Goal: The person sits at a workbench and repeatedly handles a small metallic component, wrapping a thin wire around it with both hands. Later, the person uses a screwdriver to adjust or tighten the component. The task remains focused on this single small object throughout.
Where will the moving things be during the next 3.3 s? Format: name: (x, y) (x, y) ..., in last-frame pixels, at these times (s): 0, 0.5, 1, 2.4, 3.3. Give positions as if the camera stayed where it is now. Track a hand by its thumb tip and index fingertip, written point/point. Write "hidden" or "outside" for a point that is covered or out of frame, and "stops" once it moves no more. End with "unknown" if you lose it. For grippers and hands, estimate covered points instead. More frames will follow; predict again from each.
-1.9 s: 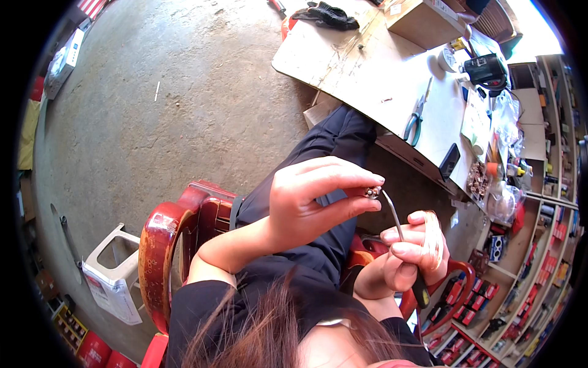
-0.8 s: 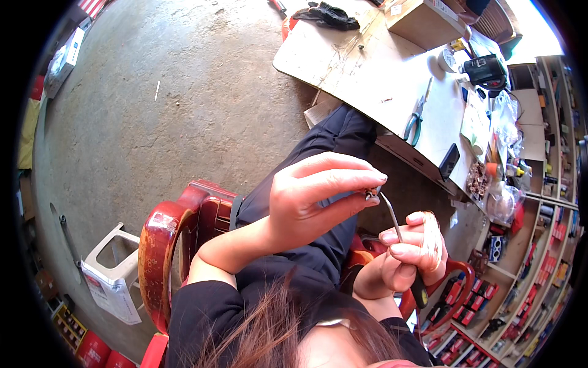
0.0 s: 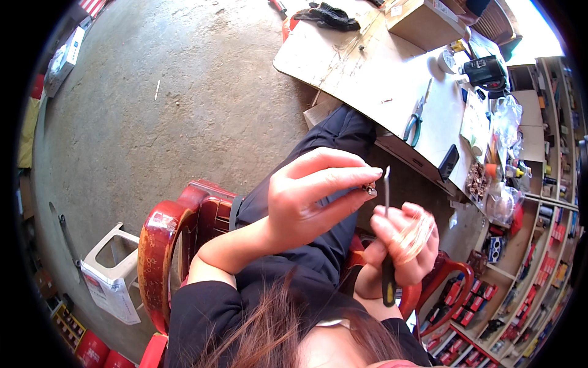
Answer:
bent screwdriver with black and yellow handle: (388, 237) (398, 245) (399, 239) (402, 236) (402, 236)
left hand: (359, 192)/(374, 172) (360, 192)/(361, 175) (361, 191)/(365, 177) (362, 193)/(361, 174) (361, 197)/(362, 171)
right hand: (366, 247)/(375, 219) (408, 275)/(379, 251) (405, 266)/(383, 240) (418, 271)/(387, 240) (422, 278)/(389, 244)

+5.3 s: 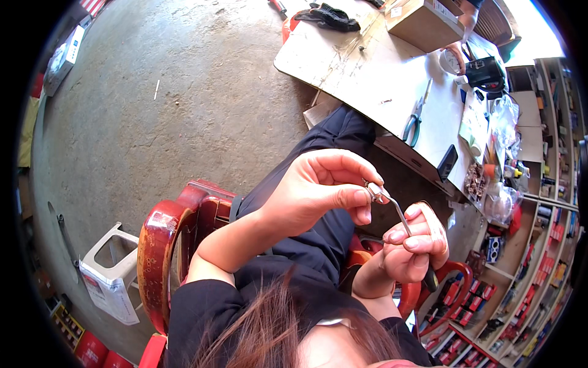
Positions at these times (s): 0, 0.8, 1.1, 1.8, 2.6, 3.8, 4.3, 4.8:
right hand: (434, 266)/(401, 246) (436, 266)/(402, 242) (439, 281)/(401, 246) (430, 270)/(398, 243) (431, 268)/(399, 246) (411, 266)/(387, 244) (420, 278)/(393, 245) (428, 277)/(393, 249)

